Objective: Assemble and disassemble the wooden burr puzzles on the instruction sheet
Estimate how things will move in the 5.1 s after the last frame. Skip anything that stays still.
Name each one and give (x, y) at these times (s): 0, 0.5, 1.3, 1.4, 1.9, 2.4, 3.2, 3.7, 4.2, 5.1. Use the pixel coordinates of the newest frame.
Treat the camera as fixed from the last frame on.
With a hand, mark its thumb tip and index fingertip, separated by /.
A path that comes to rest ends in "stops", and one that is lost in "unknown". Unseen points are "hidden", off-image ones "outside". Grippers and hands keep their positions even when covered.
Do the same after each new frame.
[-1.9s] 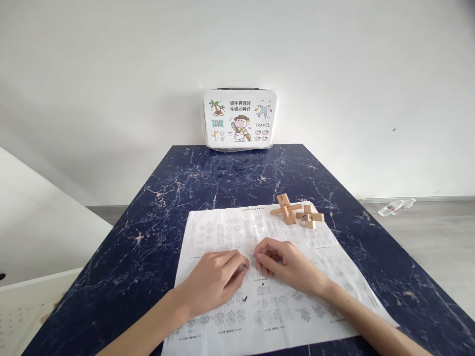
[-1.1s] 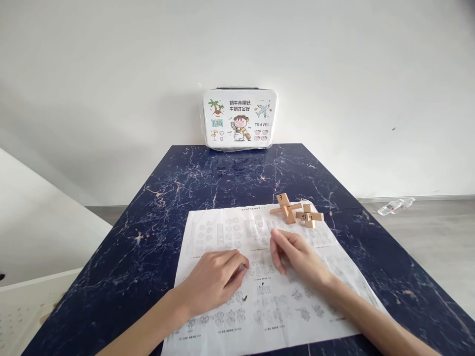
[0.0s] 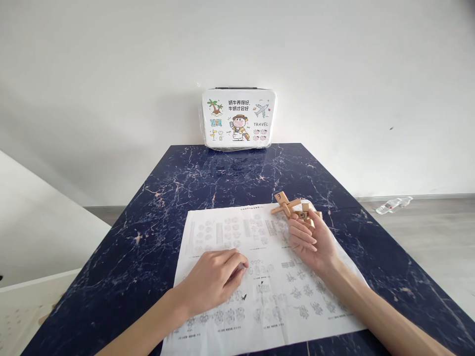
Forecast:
pale notched wooden puzzle block: (303, 211) (304, 206) (256, 273) (255, 277) (247, 273) (244, 262) (248, 271) (250, 274) (250, 281) (250, 274)
left hand: (243, 269)/(246, 275) (243, 269)/(246, 274) (257, 304)/(250, 243) (259, 314)/(252, 242) (259, 297)/(258, 251) (253, 278)/(257, 246) (258, 294)/(256, 246) (260, 301)/(259, 249) (261, 311)/(261, 255) (260, 296)/(252, 247)
right hand: (305, 208)/(302, 218) (299, 208)/(291, 226) (261, 279)/(277, 287) (260, 283)/(275, 289) (253, 281)/(273, 284) (251, 277)/(266, 279) (250, 277)/(247, 276) (250, 279)/(255, 285) (255, 295)/(254, 294) (255, 271)/(251, 267)

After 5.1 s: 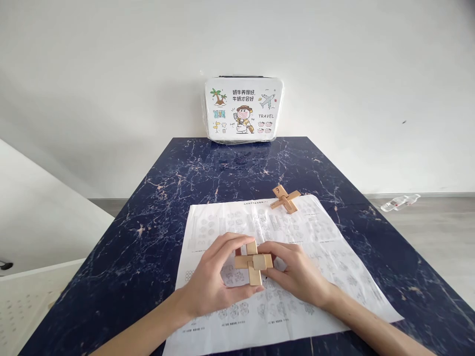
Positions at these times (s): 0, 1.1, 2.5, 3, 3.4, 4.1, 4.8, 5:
pale notched wooden puzzle block: (254, 269) (250, 260) (217, 224) (217, 224) (217, 224) (217, 224) (219, 226) (223, 234)
pale notched wooden puzzle block: hidden (253, 241) (250, 256) (241, 254) (248, 245) (197, 214) hidden hidden
pale notched wooden puzzle block: hidden (268, 244) (262, 260) (258, 257) (264, 246) (263, 241) (261, 234) (253, 233)
left hand: (263, 291)/(256, 242) (257, 278)/(250, 255) (250, 254)/(244, 272) (250, 255)/(237, 270) (244, 248)/(237, 262) (201, 211)/(190, 227) (229, 236)/(224, 213) (239, 250)/(235, 219)
right hand: (258, 265)/(254, 261) (262, 268)/(264, 226) (256, 283)/(256, 244) (254, 271)/(250, 239) (257, 260)/(261, 228) (258, 253)/(260, 229) (262, 245)/(256, 219) (260, 252)/(250, 226)

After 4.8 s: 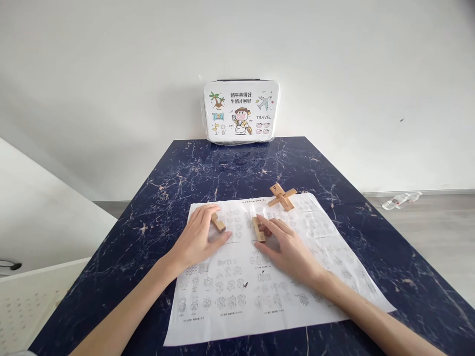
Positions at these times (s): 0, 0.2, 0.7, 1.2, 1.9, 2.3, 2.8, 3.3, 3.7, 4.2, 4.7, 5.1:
pale notched wooden puzzle block: (218, 222) (221, 230) hidden hidden (194, 217) stops
pale notched wooden puzzle block: (258, 229) (250, 228) (230, 235) (206, 216) (199, 212) stops
brown slotted wooden puzzle plank: (282, 197) (282, 197) (282, 197) (281, 197) (267, 205) (247, 237) (240, 250) (242, 249) (242, 250) (241, 249) (251, 240) (259, 220)
brown slotted wooden puzzle plank: hidden hidden hidden hidden hidden (250, 231) (244, 246) (245, 245) (245, 247) (244, 247) (242, 251) (244, 245)
brown slotted wooden puzzle plank: hidden hidden hidden hidden hidden (248, 248) (243, 257) (244, 258) (244, 259) (245, 261) (246, 265) (243, 257)
left hand: (228, 233)/(223, 211) (237, 246)/(233, 216) (235, 235)/(237, 219) (212, 218)/(210, 203) (238, 248)/(245, 251) (248, 268)/(236, 213) (253, 288)/(250, 227) (253, 287)/(250, 228) (253, 289)/(249, 230) (253, 293)/(248, 235) (253, 293)/(248, 236) (252, 288)/(247, 230)
right hand: (260, 241)/(254, 216) (257, 247)/(248, 223) (262, 244)/(250, 226) (283, 209)/(286, 198) (282, 213)/(274, 214) (267, 241)/(263, 254) (259, 251)/(256, 248) (256, 251)/(258, 253) (257, 251)/(257, 251) (256, 247)/(257, 250) (269, 239)/(266, 241) (276, 218)/(273, 222)

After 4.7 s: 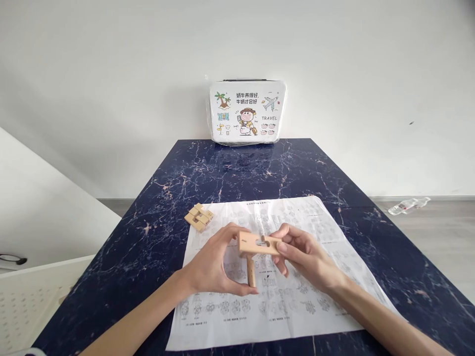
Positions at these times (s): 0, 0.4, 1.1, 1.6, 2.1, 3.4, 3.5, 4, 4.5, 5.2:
brown slotted wooden puzzle plank: (259, 244) (266, 223) (261, 228) (261, 228) (261, 228) (261, 228) (261, 228) (262, 230) (239, 255) (229, 265)
brown slotted wooden puzzle plank: (247, 254) (250, 247) (249, 251) (252, 250) (256, 241) (275, 216) (273, 216) (270, 218) (252, 244) (239, 257)
brown slotted wooden puzzle plank: (251, 269) (249, 260) (249, 262) (251, 267) (254, 267) (238, 250) (238, 251) (239, 250) (236, 267) (201, 268)
left hand: (258, 298)/(253, 239) (257, 293)/(253, 233) (259, 298)/(259, 233) (261, 306)/(260, 233) (260, 303)/(256, 229) (241, 238)/(244, 233) (240, 237)/(241, 228) (245, 244)/(240, 218) (264, 278)/(251, 222) (246, 271)/(240, 236)
right hand: (276, 243)/(272, 245) (282, 221)/(279, 225) (272, 244)/(266, 238) (265, 253)/(265, 257) (268, 242)/(267, 247) (285, 218)/(291, 231) (283, 219)/(290, 230) (279, 228)/(279, 224) (267, 254)/(259, 250) (267, 250)/(259, 249)

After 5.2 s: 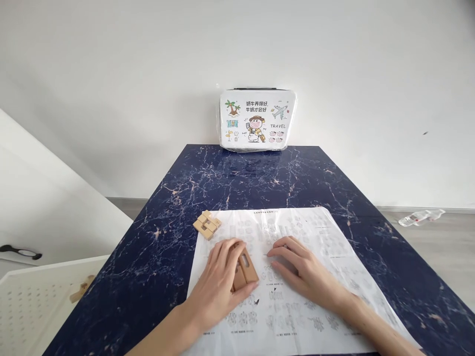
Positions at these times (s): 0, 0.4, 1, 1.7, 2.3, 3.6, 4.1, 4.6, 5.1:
brown slotted wooden puzzle plank: (239, 276) (196, 264) (190, 250) stops
brown slotted wooden puzzle plank: (247, 266) (202, 250) (198, 240) stops
brown slotted wooden puzzle plank: (212, 279) (194, 278) (184, 270) (182, 260) stops
left hand: (254, 281)/(249, 245) (212, 262)/(200, 237) (191, 284)/(168, 251) (187, 288)/(167, 256) (187, 276)/(164, 244) (189, 208)/(188, 207) stops

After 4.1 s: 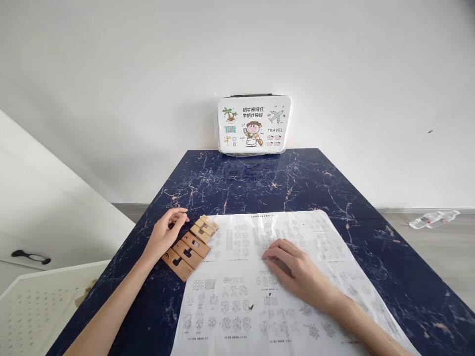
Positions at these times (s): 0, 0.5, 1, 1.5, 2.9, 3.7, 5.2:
pale notched wooden puzzle block: (204, 228) (204, 228) (204, 228) (204, 228) (216, 226) (250, 254) (247, 250)
pale notched wooden puzzle block: (200, 233) (200, 233) (200, 233) (200, 233) hidden (243, 261) (249, 244)
pale notched wooden puzzle block: (209, 223) (209, 223) (209, 223) (209, 223) (220, 223) (259, 251) hidden
left hand: (188, 214)/(188, 213) (188, 215)/(189, 214) (188, 216)/(189, 214) (189, 217)/(189, 215) (223, 227)/(215, 216) (264, 278)/(254, 235) (260, 267)/(251, 231)

